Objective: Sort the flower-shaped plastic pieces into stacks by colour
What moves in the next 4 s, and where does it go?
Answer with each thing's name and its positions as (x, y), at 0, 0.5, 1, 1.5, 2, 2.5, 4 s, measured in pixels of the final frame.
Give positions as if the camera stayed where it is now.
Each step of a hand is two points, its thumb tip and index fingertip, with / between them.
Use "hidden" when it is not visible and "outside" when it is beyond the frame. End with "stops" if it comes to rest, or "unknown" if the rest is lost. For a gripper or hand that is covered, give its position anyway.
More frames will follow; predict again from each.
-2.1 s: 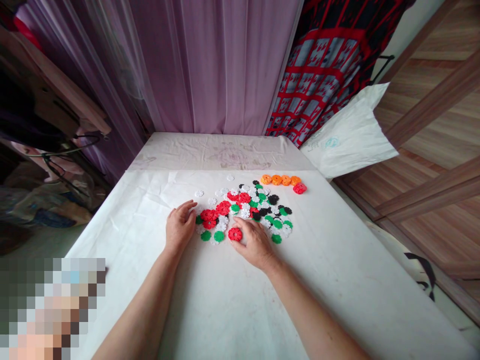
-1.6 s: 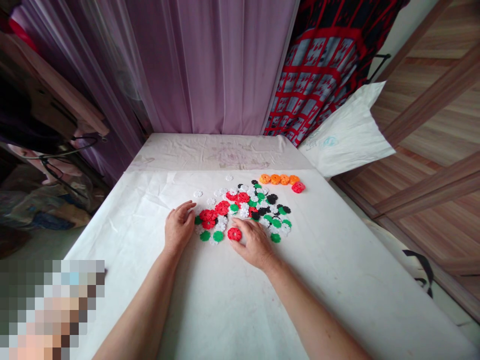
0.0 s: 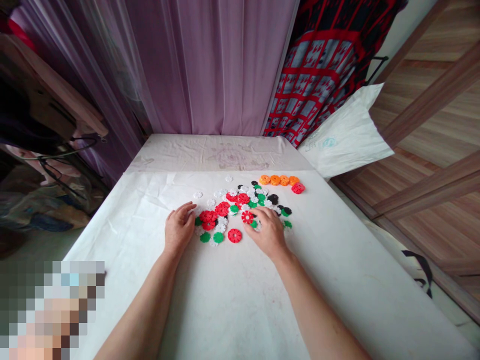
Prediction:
red plastic flower piece: (247, 217) (235, 235) (235, 235) (235, 235) (235, 235) (235, 235) hidden
red plastic flower piece: (244, 199) (244, 199) (244, 199) (244, 199) (259, 208) (264, 209) (235, 234)
right hand: (246, 223)/(247, 214) (234, 239)/(234, 234) (234, 237)/(234, 228) (244, 210)/(241, 200) (263, 214)/(261, 212) (260, 210)/(265, 207) (234, 239)/(233, 233)

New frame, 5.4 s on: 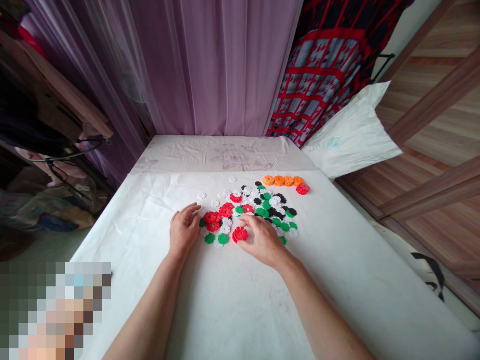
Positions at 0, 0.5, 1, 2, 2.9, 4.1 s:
red plastic flower piece: (248, 209) (248, 209) (248, 209) (251, 209) (240, 237) (240, 237)
right hand: (244, 239)/(239, 222) (241, 239)/(236, 224) (247, 225)/(242, 219) (252, 213)/(250, 202) (242, 240)/(239, 225) (243, 201)/(241, 197)

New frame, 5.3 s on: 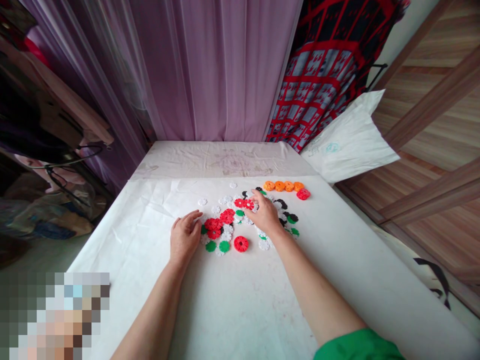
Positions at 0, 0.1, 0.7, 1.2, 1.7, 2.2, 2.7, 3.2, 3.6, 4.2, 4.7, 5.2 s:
red plastic flower piece: (249, 204) (248, 219) (241, 244) (241, 243) (241, 243) (241, 243) (241, 243) hidden hidden hidden hidden hidden
red plastic flower piece: (239, 203) (239, 203) (239, 203) (239, 203) (239, 203) (239, 203) (240, 202) (244, 239) (242, 242) stops
red plastic flower piece: hidden hidden hidden hidden hidden hidden hidden hidden (228, 215) (228, 215) (229, 215) (239, 223)
left hand: (198, 221)/(203, 216) (198, 221)/(203, 216) (198, 221)/(203, 216) (198, 221)/(203, 215) (198, 221)/(203, 215) (198, 222)/(203, 216) (199, 221)/(203, 215) (199, 221)/(203, 215) (199, 221)/(203, 215) (187, 220)/(192, 211) (190, 220)/(194, 211) (191, 219)/(195, 211)
right hand: (246, 212)/(248, 194) (247, 225)/(248, 203) (243, 248)/(242, 225) (241, 248)/(241, 226) (240, 248)/(241, 226) (245, 234)/(244, 223) (239, 206)/(239, 202) (246, 242)/(245, 233) (244, 246)/(243, 238) (233, 223)/(232, 217) (228, 222)/(227, 208) (239, 230)/(237, 219)

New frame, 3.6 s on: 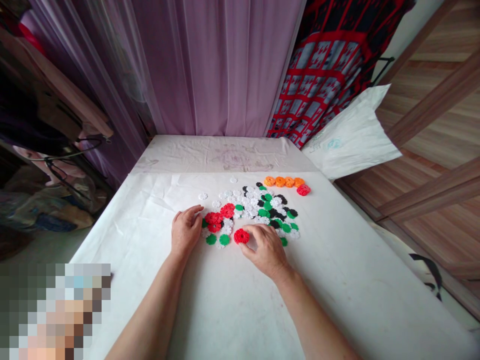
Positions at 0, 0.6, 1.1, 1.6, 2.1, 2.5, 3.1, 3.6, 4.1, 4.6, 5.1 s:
red plastic flower piece: (229, 209) (229, 209) (229, 209) (239, 217) (241, 235) stops
left hand: (199, 215)/(203, 209) (188, 213)/(193, 205) (191, 213)/(194, 205) stops
right hand: (244, 240)/(243, 232) (233, 217)/(232, 211) (228, 216)/(227, 203) (239, 224)/(237, 213) (244, 240)/(241, 234) (243, 241)/(237, 228) (245, 240)/(239, 226) (244, 240)/(237, 228) (239, 238)/(236, 223) (228, 215)/(222, 205) (230, 214)/(225, 201)

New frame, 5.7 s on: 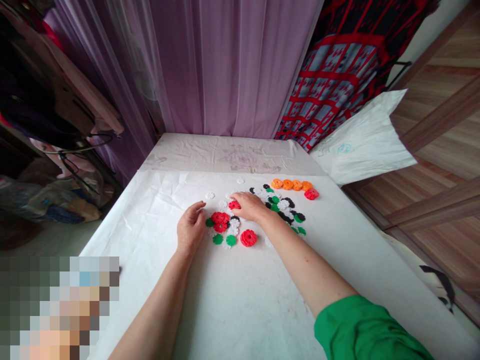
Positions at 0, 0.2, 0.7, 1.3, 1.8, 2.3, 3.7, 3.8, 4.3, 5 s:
red plastic flower piece: (235, 204) (238, 202) (250, 234) (249, 237) (249, 236) (249, 235) (249, 237) (249, 237) (249, 237) hidden
red plastic flower piece: (237, 209) (237, 209) (237, 209) (237, 209) (237, 209) (237, 209) (236, 211) (236, 210) (239, 207) (249, 235)
right hand: (234, 209)/(229, 198) (238, 208)/(235, 193) (255, 240)/(246, 219) (252, 242)/(244, 221) (249, 246)/(251, 218) (249, 242)/(250, 217) (239, 215)/(232, 202) (238, 215)/(231, 200) (242, 206)/(239, 205) (256, 230)/(259, 235)

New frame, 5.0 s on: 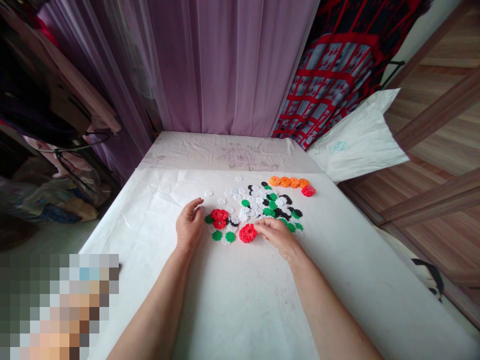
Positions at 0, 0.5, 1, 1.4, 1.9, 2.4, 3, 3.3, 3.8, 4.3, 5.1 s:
red plastic flower piece: (221, 215) (221, 215) (221, 215) (218, 214) (252, 224) (249, 230) stops
red plastic flower piece: hidden hidden hidden hidden (222, 216) (222, 216) (222, 216) (222, 216) (222, 216) (222, 215) (244, 201)
left hand: (198, 209)/(202, 201) (198, 209)/(202, 201) (194, 209)/(198, 200) (186, 208)/(187, 198) (189, 208)/(189, 198) (190, 207)/(190, 199) stops
right hand: (255, 226)/(257, 231) (248, 239)/(245, 220) (242, 226)/(236, 216) (218, 221)/(214, 211) (251, 229)/(250, 206) (256, 238)/(255, 214) (257, 248)/(261, 220) (257, 249)/(259, 220) (254, 246)/(262, 220) (223, 220)/(217, 214) (242, 209)/(243, 188)

